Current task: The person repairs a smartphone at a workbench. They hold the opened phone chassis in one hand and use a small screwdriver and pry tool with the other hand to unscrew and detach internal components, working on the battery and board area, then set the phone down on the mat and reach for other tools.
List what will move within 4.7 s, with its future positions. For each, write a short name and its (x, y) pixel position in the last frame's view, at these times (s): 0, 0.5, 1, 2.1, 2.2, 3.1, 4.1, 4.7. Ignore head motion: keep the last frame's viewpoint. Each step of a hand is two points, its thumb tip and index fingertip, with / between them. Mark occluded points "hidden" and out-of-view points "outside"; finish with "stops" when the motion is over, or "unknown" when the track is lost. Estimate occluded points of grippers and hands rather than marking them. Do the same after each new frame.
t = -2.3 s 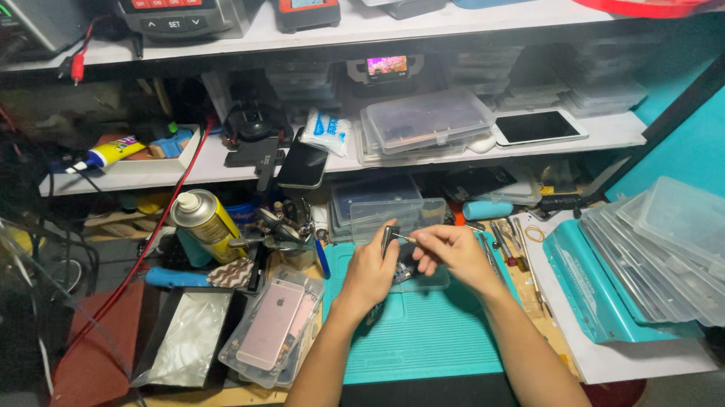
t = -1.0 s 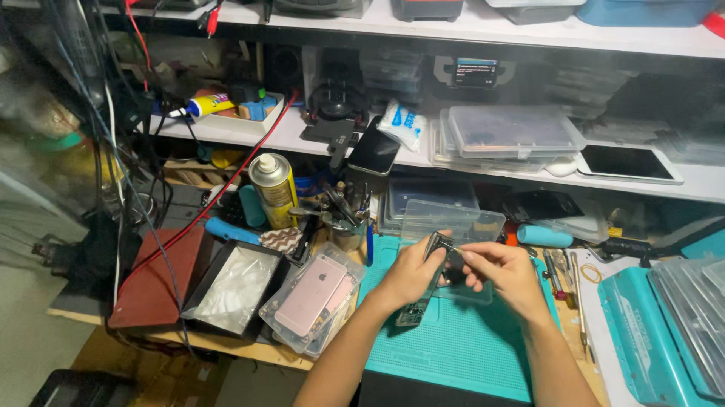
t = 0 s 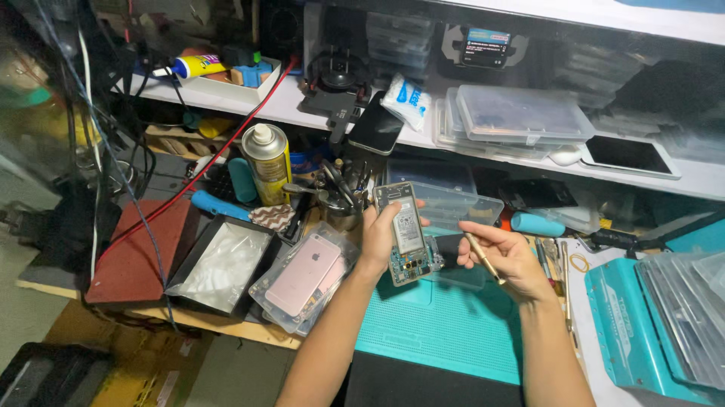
opened smartphone chassis: (403, 234) (400, 234) (412, 238) (426, 255) (425, 255) (424, 266) stops
small gold screwdriver: (484, 258) (485, 229) (488, 229) (489, 247) (488, 246) (476, 238) stops
small black phone speaker module: (393, 193) (390, 194) (406, 197) (438, 218) (438, 217) hidden hidden hidden
left hand: (396, 202)/(412, 198) (396, 204)/(410, 198) (413, 210)/(425, 202) (441, 229)/(450, 231) (441, 230)/(450, 232) (451, 244)/(450, 204) stops
right hand: (478, 248)/(464, 226) (466, 234)/(464, 230) (476, 231)/(476, 232) (478, 242)/(473, 232) (479, 242)/(474, 231) (477, 240)/(470, 231) (479, 240)/(470, 232) (479, 235)/(469, 241)

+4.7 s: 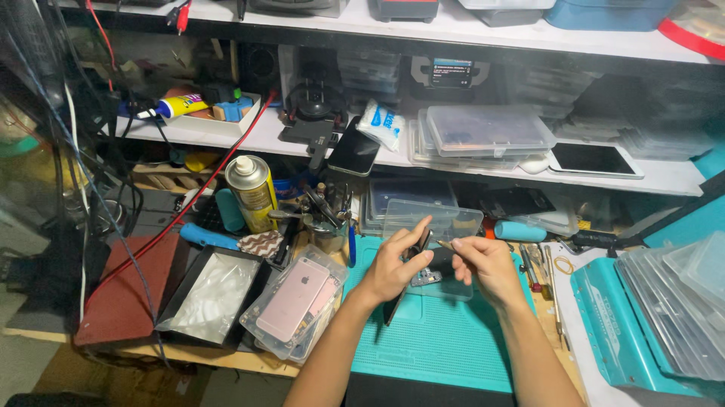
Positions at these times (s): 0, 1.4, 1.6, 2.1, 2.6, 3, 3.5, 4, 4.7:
opened smartphone chassis: (406, 277) (405, 278) (405, 278) (404, 279) (405, 278) (406, 277) (405, 266) (418, 272) (424, 289)
small gold screwdriver: (453, 248) (450, 246) (451, 247) (450, 247) (450, 246) (451, 245) (457, 243) (486, 247) (458, 264)
small black phone speaker module: hidden hidden hidden hidden hidden hidden (420, 225) (426, 232) (438, 249)
left hand: (430, 256)/(428, 217) (429, 256)/(426, 217) (429, 257)/(426, 218) (429, 256)/(426, 218) (429, 255)/(426, 217) (430, 254)/(426, 216) (412, 231)/(425, 216) (421, 244)/(440, 232) (444, 260)/(452, 259)
right hand: (459, 244)/(450, 251) (457, 245)/(447, 244) (454, 248)/(447, 242) (458, 241)/(447, 244) (456, 243)/(449, 250) (457, 245)/(451, 244) (463, 244)/(461, 243) (479, 243)/(473, 245) (451, 259)/(454, 250)

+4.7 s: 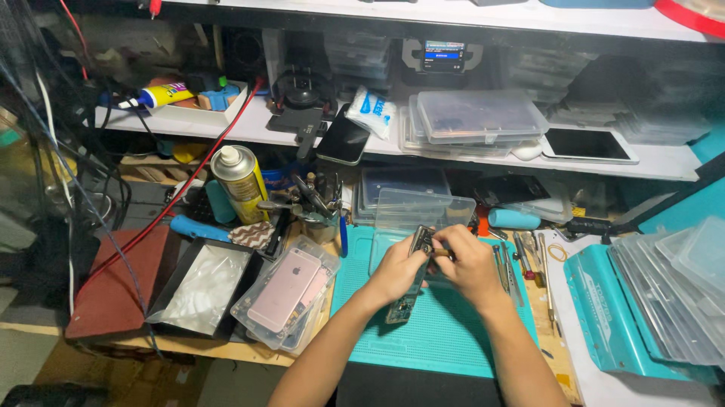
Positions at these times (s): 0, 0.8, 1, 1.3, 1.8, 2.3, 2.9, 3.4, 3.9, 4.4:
opened smartphone chassis: (409, 277) (372, 247) (367, 245) (371, 244) (394, 250) (392, 249) (392, 255) (395, 257) (395, 258) (390, 262)
small gold screwdriver: (443, 252) (421, 255) (434, 233) (460, 238) (459, 231) (450, 232) (455, 231) (444, 227) (445, 227) (453, 237)
small black phone speaker module: (424, 237) (361, 210) (351, 209) (356, 208) (399, 211) (399, 213) (405, 220) hidden hidden hidden
left hand: (429, 248)/(438, 247) (370, 217)/(382, 210) (364, 215)/(375, 208) (369, 215)/(380, 207) (405, 219)/(415, 215) (404, 222)/(412, 219) (410, 236)/(418, 210) (425, 251)/(421, 206) (423, 255)/(421, 208) (408, 240)/(416, 210)
right hand: (436, 247)/(439, 239) (422, 258)/(423, 247) (433, 234)/(429, 234) (468, 218)/(451, 222) (449, 229)/(451, 218) (439, 229)/(439, 218) (447, 230)/(446, 221) (453, 224)/(447, 234) (452, 225)/(447, 233) (439, 236)/(440, 224)

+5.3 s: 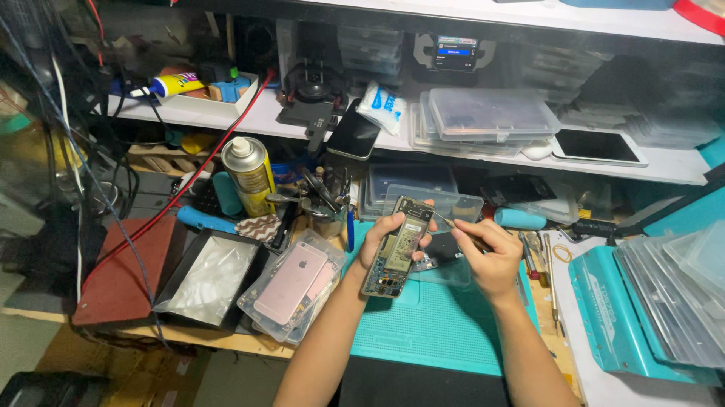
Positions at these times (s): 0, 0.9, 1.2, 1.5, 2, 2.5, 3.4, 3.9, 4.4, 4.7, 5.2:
opened smartphone chassis: (398, 248) (407, 258) (405, 260) (404, 258) (404, 260) (407, 261) (405, 262) (407, 262) (407, 262) (404, 263) (399, 254)
small gold screwdriver: (468, 234) (459, 227) (454, 226) (452, 227) (455, 228) (456, 228) (452, 227) (456, 228) (453, 229) (452, 229) (465, 238)
left hand: (399, 213)/(430, 202) (436, 251)/(435, 205) (434, 247)/(431, 204) (432, 246)/(429, 205) (432, 245)/(429, 204) (434, 246)/(430, 205) (434, 247)/(430, 206) (436, 247)/(432, 206) (435, 247)/(431, 207) (434, 248)/(430, 207) (417, 223)/(428, 212)

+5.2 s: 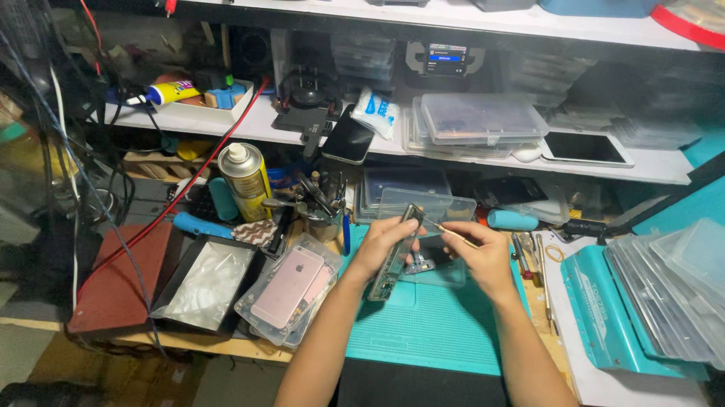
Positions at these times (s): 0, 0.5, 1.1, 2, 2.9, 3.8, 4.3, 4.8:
opened smartphone chassis: (395, 253) (392, 248) (381, 241) (378, 240) (388, 232) (381, 234) (385, 232) (379, 230)
small gold screwdriver: (459, 236) (438, 229) (423, 233) (434, 224) (474, 249) (461, 261) stops
metal tweezers: hidden hidden hidden (501, 269) hidden (490, 236) (398, 248) (396, 255)
small black phone speaker module: (412, 213) (389, 207) (375, 203) (370, 202) (388, 192) (379, 197) (377, 197) (358, 207)
left hand: (412, 223)/(422, 213) (374, 210)/(410, 207) (349, 204)/(392, 199) (343, 206)/(383, 196) (369, 192)/(399, 192) (356, 199)/(388, 192) (371, 206)/(390, 189) (360, 212)/(355, 184)
right hand: (448, 236)/(445, 226) (441, 240)/(436, 220) (441, 237)/(435, 221) (435, 237)/(432, 232) (472, 271)/(482, 275) (491, 248)/(500, 247) (401, 256)/(389, 239) (401, 268)/(393, 248)

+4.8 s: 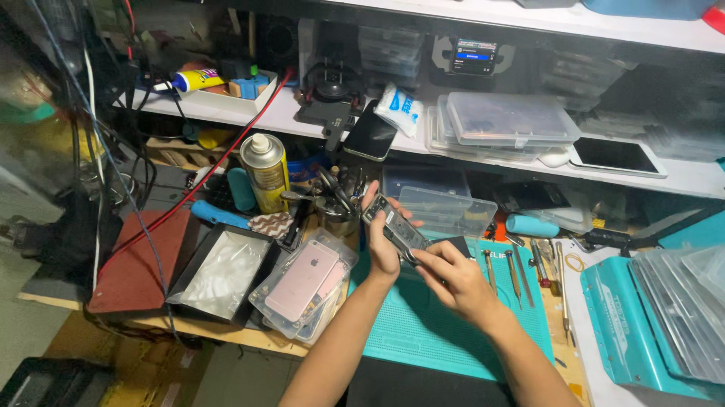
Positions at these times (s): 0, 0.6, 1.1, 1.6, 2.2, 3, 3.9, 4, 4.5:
opened smartphone chassis: (399, 232) (404, 235) (407, 236) (417, 247) (395, 236) (394, 238) (402, 244) (408, 248) (432, 236)
metal tweezers: (417, 259) (416, 254) (417, 250) (431, 240) (507, 222) (466, 258) (477, 242) (463, 248) (470, 248)
small black phone speaker module: (377, 207) (388, 208) (392, 210) (405, 213) (470, 200) (422, 252) hidden hidden hidden
left hand: (381, 212)/(377, 183) (371, 211)/(387, 184) (377, 211)/(393, 186) (382, 212)/(408, 191) (364, 206)/(385, 179) (375, 209)/(390, 181) (362, 199)/(407, 185) (367, 197)/(416, 189) (435, 226)/(439, 217)
right hand: (420, 272)/(414, 251) (418, 269)/(412, 245) (419, 266)/(414, 245) (436, 259)/(431, 239) (500, 228)/(496, 215) (469, 265)/(467, 254) (455, 241)/(455, 245) (444, 249)/(441, 251) (448, 243)/(446, 243)

